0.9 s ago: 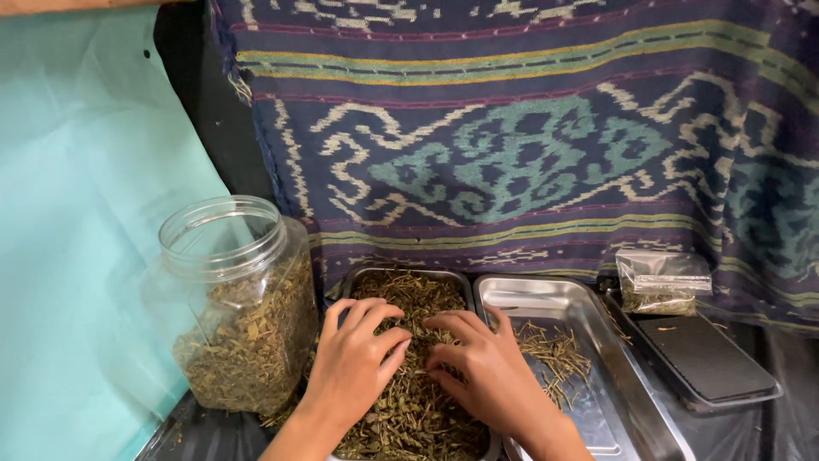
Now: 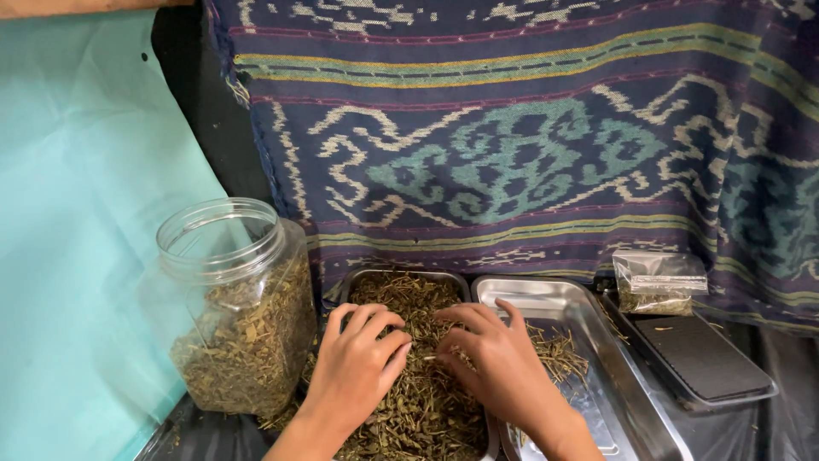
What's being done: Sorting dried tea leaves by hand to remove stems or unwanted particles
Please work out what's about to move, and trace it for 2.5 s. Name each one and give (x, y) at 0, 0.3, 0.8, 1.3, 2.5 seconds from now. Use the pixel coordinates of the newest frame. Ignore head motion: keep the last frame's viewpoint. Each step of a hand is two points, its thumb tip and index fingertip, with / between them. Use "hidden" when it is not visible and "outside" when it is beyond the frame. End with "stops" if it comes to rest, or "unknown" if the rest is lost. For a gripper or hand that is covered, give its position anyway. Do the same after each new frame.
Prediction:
small pale tea stem: (433, 356) (456, 340) hidden hidden hidden
right hand: (438, 358)/(443, 355) (463, 343)/(469, 339) (471, 356)/(467, 333) (469, 346)/(466, 342) (484, 323)/(487, 321)

